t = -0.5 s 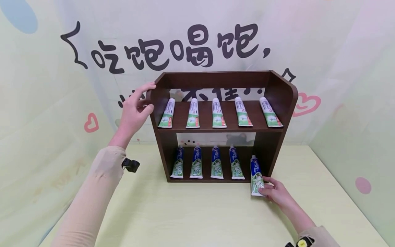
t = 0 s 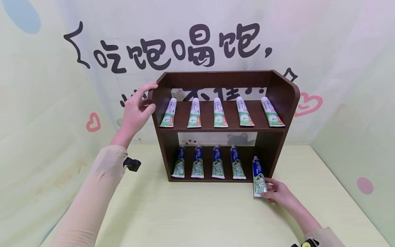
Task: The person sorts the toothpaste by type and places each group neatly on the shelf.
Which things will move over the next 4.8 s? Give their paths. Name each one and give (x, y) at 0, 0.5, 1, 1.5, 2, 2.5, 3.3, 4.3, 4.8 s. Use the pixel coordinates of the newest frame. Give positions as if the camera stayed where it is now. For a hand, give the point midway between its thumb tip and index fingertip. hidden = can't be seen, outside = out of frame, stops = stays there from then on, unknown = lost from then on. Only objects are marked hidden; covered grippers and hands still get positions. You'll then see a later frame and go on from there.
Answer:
blue and green toothpaste tube: (259, 177) (259, 178) (258, 176) (257, 171) (258, 171) (257, 169) (255, 164) stops

